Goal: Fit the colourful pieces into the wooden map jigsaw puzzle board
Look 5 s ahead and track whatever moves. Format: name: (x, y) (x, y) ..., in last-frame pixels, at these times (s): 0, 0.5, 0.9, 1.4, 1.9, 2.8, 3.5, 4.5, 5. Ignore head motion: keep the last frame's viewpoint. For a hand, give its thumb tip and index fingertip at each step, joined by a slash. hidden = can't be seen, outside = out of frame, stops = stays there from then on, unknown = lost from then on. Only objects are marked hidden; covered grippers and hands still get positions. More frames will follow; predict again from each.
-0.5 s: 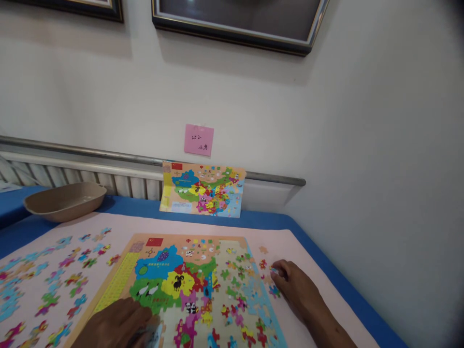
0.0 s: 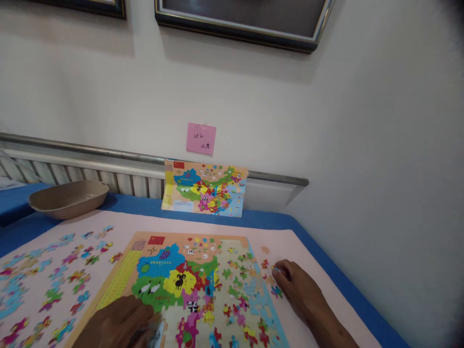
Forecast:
right hand: (275, 269)/(275, 273) (276, 270)/(275, 272) (275, 269)/(274, 272) (276, 266)/(274, 266) (246, 277)/(243, 286) (228, 309)/(229, 313) (240, 314)/(235, 312) (234, 316)/(230, 314) (232, 314)/(227, 309)

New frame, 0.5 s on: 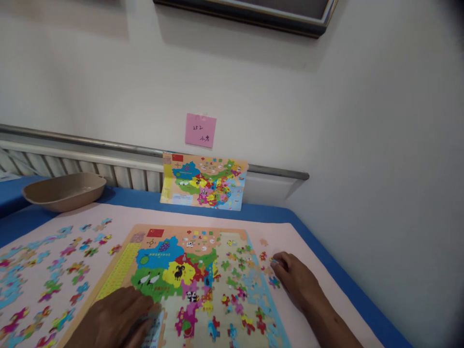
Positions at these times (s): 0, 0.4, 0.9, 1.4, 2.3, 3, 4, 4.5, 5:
red, yellow and green puzzle piece: (226, 301) (226, 301) (226, 301) (226, 301) (227, 296) (227, 299) (224, 297) (222, 295) (222, 291)
left hand: (143, 321)/(154, 306) (145, 317)/(156, 307) (147, 314)/(155, 309) (148, 310)/(156, 310) (147, 307)/(150, 299) (144, 303)/(147, 298) stops
right hand: (274, 261)/(273, 263) (273, 261)/(272, 263) (274, 258)/(272, 258) (245, 268)/(242, 276) (227, 298)/(228, 302) (238, 302)/(234, 301) (232, 305)/(228, 303) (231, 303)/(225, 299) (229, 299)/(225, 295)

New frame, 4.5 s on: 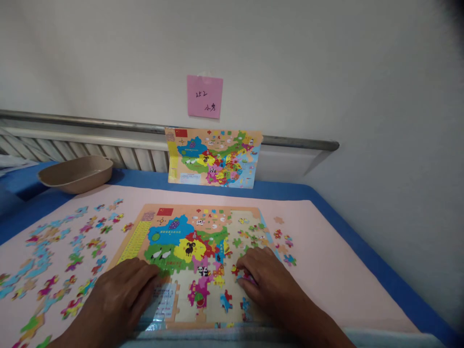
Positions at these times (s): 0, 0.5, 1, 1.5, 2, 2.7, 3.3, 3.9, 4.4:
red, yellow and green puzzle piece: (235, 271) (234, 268) (229, 259) (228, 259) (229, 258) (228, 260) (229, 263) (231, 264) (232, 266)
right hand: (244, 279)/(238, 274) (242, 275)/(237, 271) (236, 270)/(231, 265) (235, 268)/(230, 262) (235, 269)/(229, 261) (234, 268)/(226, 261) (239, 272)/(233, 269) (240, 272)/(233, 269) (242, 273)/(237, 269)

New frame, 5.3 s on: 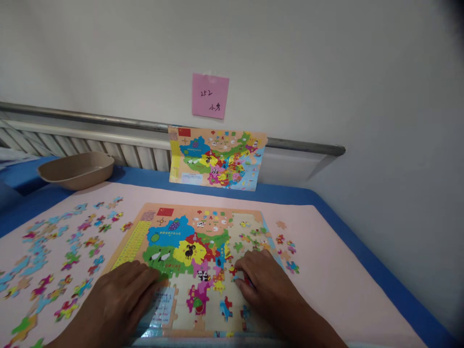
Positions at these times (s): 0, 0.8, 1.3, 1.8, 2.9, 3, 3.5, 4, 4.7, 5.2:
left hand: (159, 285)/(164, 279) (155, 283)/(162, 280) (154, 283)/(155, 279) (157, 287)/(158, 282) (157, 286)/(160, 279) (158, 285)/(160, 280) (157, 284)/(159, 280) (156, 287)/(158, 282) (152, 289)/(156, 280) (153, 288)/(155, 277)
right hand: (241, 279)/(236, 276) (254, 274)/(251, 271) (278, 267)/(274, 276) (260, 285)/(258, 288) (261, 291)/(259, 292) (258, 291)/(256, 291) (264, 285)/(265, 294) (282, 281)/(282, 288) (292, 284)/(297, 293) (292, 289)/(298, 296)

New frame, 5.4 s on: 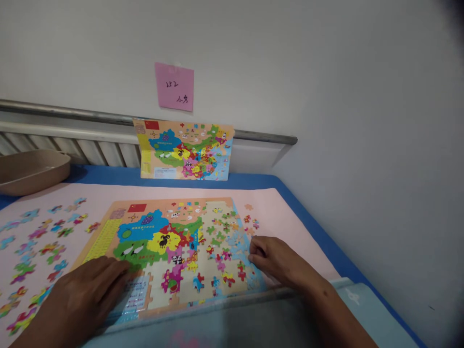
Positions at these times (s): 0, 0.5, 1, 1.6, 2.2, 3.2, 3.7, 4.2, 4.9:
red patterned puzzle piece: (247, 218) (247, 218) (247, 218) (247, 218) (247, 218) (247, 218) (247, 218) (249, 218) (212, 252)
right hand: (254, 257)/(258, 260) (258, 271)/(258, 272) (252, 272)/(252, 272) (248, 270)/(246, 271) (243, 275)/(242, 269) (261, 230)/(257, 233) (260, 223)/(257, 226) (249, 219)/(251, 221) (218, 253)/(213, 249)

